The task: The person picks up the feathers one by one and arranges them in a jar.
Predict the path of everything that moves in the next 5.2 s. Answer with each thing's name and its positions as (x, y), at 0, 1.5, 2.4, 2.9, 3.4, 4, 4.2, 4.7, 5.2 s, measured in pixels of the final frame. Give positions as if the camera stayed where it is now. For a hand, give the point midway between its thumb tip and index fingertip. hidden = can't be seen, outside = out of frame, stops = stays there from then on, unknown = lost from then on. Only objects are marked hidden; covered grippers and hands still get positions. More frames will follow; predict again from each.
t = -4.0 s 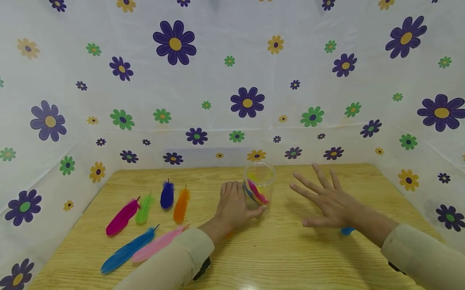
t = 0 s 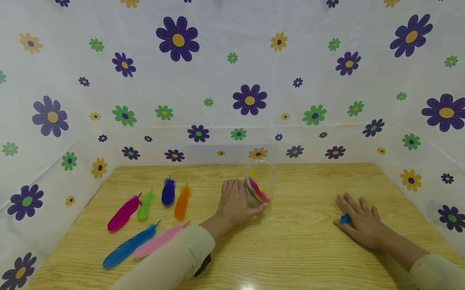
small light blue feather: (346, 219) (351, 196) (346, 203) (343, 202) (337, 190) (323, 170) (320, 165) (310, 157) (298, 152)
right hand: (321, 203) (324, 186) (321, 185) (318, 183) (312, 170) (301, 152) (299, 148) (291, 139) (281, 135)

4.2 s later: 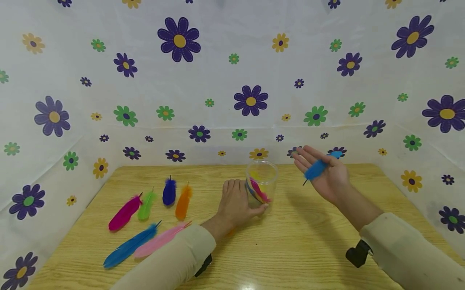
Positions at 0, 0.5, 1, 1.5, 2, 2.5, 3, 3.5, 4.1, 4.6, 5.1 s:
small light blue feather: (320, 166) (311, 157) (299, 152) (285, 154) (261, 188) stops
right hand: (299, 149) (292, 140) (282, 136) (272, 136) (267, 135) (258, 155) (258, 175) (259, 182) (256, 189) (255, 185) (254, 186)

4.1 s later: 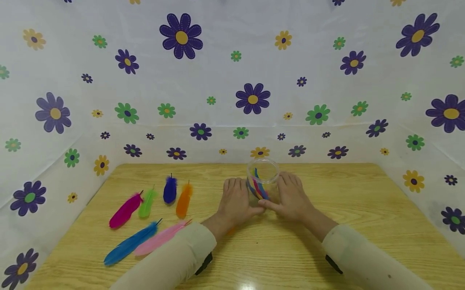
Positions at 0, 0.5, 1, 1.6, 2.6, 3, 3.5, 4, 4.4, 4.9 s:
orange feather: hidden hidden hidden hidden (215, 230) (215, 230) (215, 231) (218, 234) (219, 238) (224, 239)
left hand: (249, 192) (249, 192) (247, 193) (236, 196) (207, 186) (205, 196) (210, 209) (213, 221) (219, 227) (227, 230)

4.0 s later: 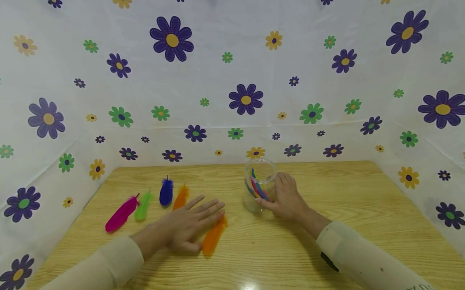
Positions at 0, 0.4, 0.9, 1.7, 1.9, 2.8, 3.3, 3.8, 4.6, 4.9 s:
orange feather: (214, 235) (215, 239) (220, 240) (223, 227) (221, 225) (220, 216) (223, 210) (219, 199) (222, 173) (227, 161)
left hand: (209, 222) (215, 228) (223, 231) (227, 226) (227, 225) (221, 201) (216, 191) (212, 179) (212, 155) (217, 145)

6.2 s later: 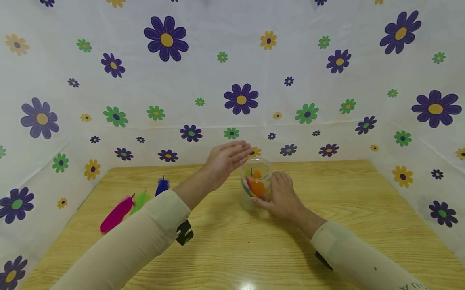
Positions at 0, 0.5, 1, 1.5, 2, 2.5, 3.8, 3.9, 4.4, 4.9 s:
orange feather: (172, 204) (172, 204) (172, 204) (172, 204) (172, 204) (172, 204) (172, 204) (172, 204) (182, 201) (180, 192)
left hand: (236, 144) (244, 159) (225, 161) (209, 169) (200, 185) (187, 193) (183, 204) (183, 204) (185, 204) (183, 198)

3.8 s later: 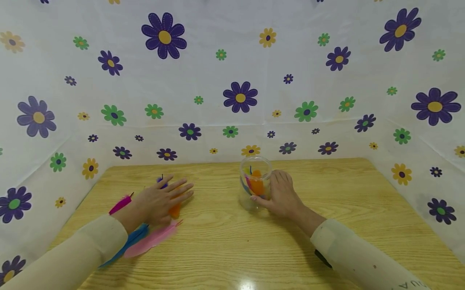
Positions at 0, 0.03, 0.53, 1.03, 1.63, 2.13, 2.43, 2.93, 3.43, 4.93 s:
orange feather: (175, 208) (175, 208) (180, 200) (177, 191) (189, 189) (198, 190) (199, 183) (204, 174) (204, 157) (237, 148)
left hand: (182, 203) (182, 203) (184, 202) (182, 197) (187, 181) (189, 174) (189, 168) (193, 160) (193, 144) (225, 134)

